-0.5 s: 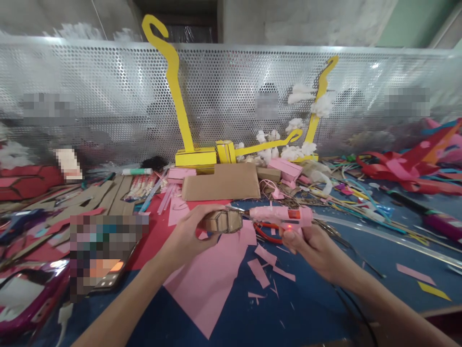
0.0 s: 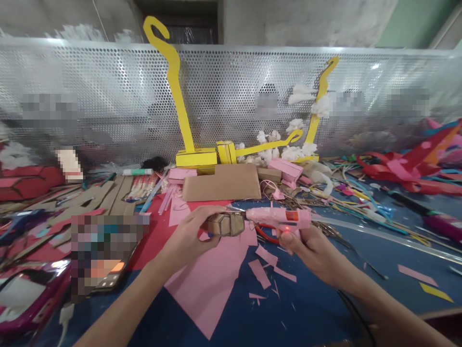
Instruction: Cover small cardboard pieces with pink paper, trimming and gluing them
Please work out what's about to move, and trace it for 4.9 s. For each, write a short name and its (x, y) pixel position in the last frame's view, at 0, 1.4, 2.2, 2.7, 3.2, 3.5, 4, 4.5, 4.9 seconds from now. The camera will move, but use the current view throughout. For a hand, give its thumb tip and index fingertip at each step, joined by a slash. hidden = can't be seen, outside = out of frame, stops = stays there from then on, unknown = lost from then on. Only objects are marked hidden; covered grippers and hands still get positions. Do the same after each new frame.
pink hot glue gun: (284, 218) (283, 220) (286, 218) (288, 217) (289, 220) (289, 222) (287, 224) (281, 228) (285, 226)
small cardboard box partly covered in pink paper: (226, 225) (226, 225) (226, 224) (224, 222) (224, 221) (222, 218) stops
left hand: (213, 233)/(223, 211) (213, 233)/(225, 212) (211, 232)/(224, 210) (212, 231)/(221, 210) (213, 231)/(221, 210) (213, 230)/(218, 209) stops
right hand: (280, 232)/(296, 255) (281, 234)/(292, 254) (283, 232)/(300, 255) (287, 232)/(301, 253) (286, 233)/(307, 256) (287, 236)/(305, 257) (284, 239)/(296, 258) (278, 244)/(284, 260) (282, 239)/(300, 261)

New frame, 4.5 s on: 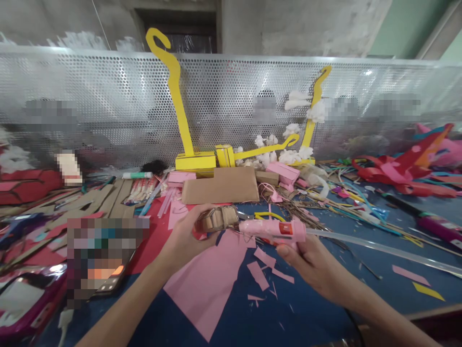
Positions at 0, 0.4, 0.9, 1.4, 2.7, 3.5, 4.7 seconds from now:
pink hot glue gun: (278, 229) (282, 228) (285, 226) (314, 202) (351, 209) (346, 210) (346, 210)
small cardboard box partly covered in pink paper: (219, 219) (219, 217) (218, 216) (214, 214) (213, 214) (211, 211) (213, 217)
small pink paper rectangle: (247, 240) (247, 240) (247, 240) (247, 240) (247, 240) (247, 240) (248, 210)
left hand: (214, 231)/(215, 210) (214, 231)/(214, 209) (214, 229)/(213, 209) (212, 228)/(207, 206) (214, 228)/(208, 207) (210, 226)/(204, 204) (217, 227)/(214, 209)
right hand: (275, 245)/(282, 262) (279, 241)/(297, 262) (281, 240)/(303, 260) (314, 212)/(317, 232) (344, 217)/(360, 227) (385, 241)/(391, 237) (253, 207)/(257, 214)

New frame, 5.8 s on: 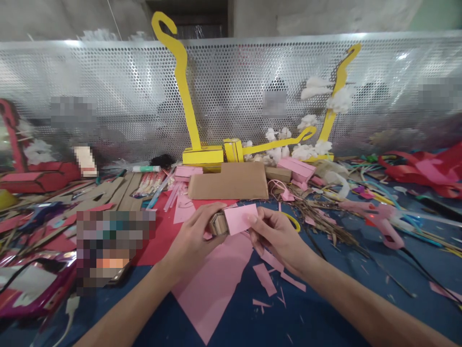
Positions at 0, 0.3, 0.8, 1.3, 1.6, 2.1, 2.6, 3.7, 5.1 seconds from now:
small cardboard box partly covered in pink paper: (220, 224) (220, 224) (220, 224) (219, 223) (219, 224) (219, 225) (217, 223) (213, 219) (205, 209)
small pink paper rectangle: (242, 219) (241, 219) (241, 218) (240, 217) (240, 218) (240, 220) (238, 217) (233, 211) (215, 189)
scissors with red and yellow handles: (295, 223) (295, 223) (295, 223) (295, 223) (295, 223) (295, 223) (295, 223) (295, 223) (260, 218)
left hand: (219, 229)/(223, 209) (220, 230)/(223, 209) (220, 230)/(223, 209) (219, 230)/(222, 207) (220, 231)/(222, 208) (222, 232)/(225, 211) (220, 230)/(222, 209) (224, 226)/(220, 206) (212, 213)/(196, 189)
right hand: (249, 217)/(262, 230) (248, 217)/(262, 230) (249, 214)/(261, 229) (258, 220)/(257, 202) (243, 247)/(237, 216) (237, 252)/(232, 213) (240, 249)/(247, 199) (234, 262)/(226, 222) (278, 227)/(276, 220)

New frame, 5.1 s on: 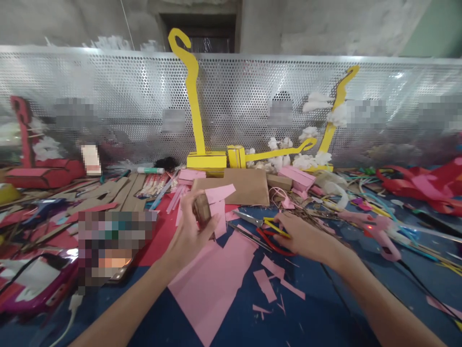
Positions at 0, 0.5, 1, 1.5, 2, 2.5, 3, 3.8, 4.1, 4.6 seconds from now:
small cardboard box partly covered in pink paper: (209, 212) (209, 223) (200, 227) (207, 238) (207, 239) (207, 237) (208, 228) (222, 246) (231, 249) (231, 248)
small pink paper rectangle: (220, 194) (213, 184) (219, 188) (230, 198) (230, 200) (232, 197) hidden hidden hidden hidden
scissors with red and yellow handles: (261, 225) (268, 203) (258, 211) (253, 216) (253, 216) (254, 213) (260, 212) (257, 230) stops
left hand: (216, 217)/(201, 193) (204, 199)/(211, 203) (205, 200)/(218, 209) (212, 209)/(226, 219) (213, 210)/(227, 221) (214, 208)/(228, 218) (209, 202)/(221, 214) (230, 222)/(222, 203) (240, 239)/(228, 208) (237, 238)/(229, 208)
right hand: (279, 234)/(277, 227) (279, 218)/(283, 217) (261, 225)/(261, 212) (257, 230)/(257, 221) (259, 230)/(261, 226) (262, 227)/(262, 224) (265, 228)/(266, 213) (259, 234)/(250, 209) (258, 244)/(244, 218) (253, 251)/(243, 213)

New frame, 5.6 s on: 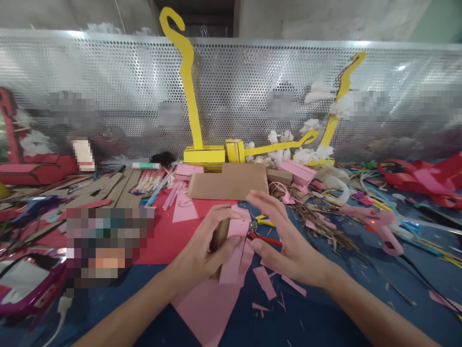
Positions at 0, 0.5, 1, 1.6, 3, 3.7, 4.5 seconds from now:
small cardboard box partly covered in pink paper: (230, 247) (227, 246) (228, 248) (229, 248) (228, 249) (228, 248) (208, 222)
left hand: (235, 237)/(241, 218) (233, 238)/(224, 202) (236, 243)/(225, 201) (237, 247)/(230, 204) (239, 244)/(232, 205) (240, 247)/(232, 205) (209, 203)/(202, 197)
right hand: (253, 243)/(247, 202) (260, 236)/(268, 185) (253, 252)/(250, 199) (255, 259)/(244, 205) (265, 282)/(249, 212) (258, 279)/(235, 226) (270, 244)/(266, 234)

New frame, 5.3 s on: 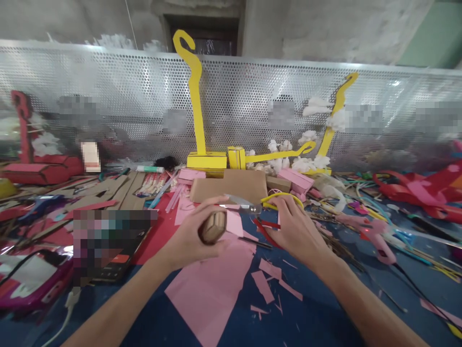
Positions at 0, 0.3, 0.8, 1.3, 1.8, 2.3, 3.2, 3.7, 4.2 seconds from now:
small cardboard box partly covered in pink paper: (214, 227) (215, 227) (204, 227) (208, 226) (206, 228) (206, 228) (206, 228) (201, 226) (210, 233)
scissors with red and yellow handles: (255, 210) (257, 209) (263, 203) (261, 205) (264, 204) (263, 203) (260, 207) (257, 208) (257, 211)
left hand: (227, 241)/(230, 213) (227, 241)/(234, 207) (215, 210)/(210, 190) (213, 208)/(205, 191) (185, 214)/(178, 196) (229, 187)/(232, 199) (219, 189)/(211, 204) (214, 213)/(204, 200) (225, 221)/(216, 200)
right hand: (262, 220)/(266, 203) (264, 219)/(269, 201) (268, 214)/(278, 197) (264, 216)/(274, 201) (267, 214)/(276, 199) (268, 213)/(277, 197) (264, 217)/(272, 201) (263, 217)/(269, 203) (262, 224)/(265, 205)

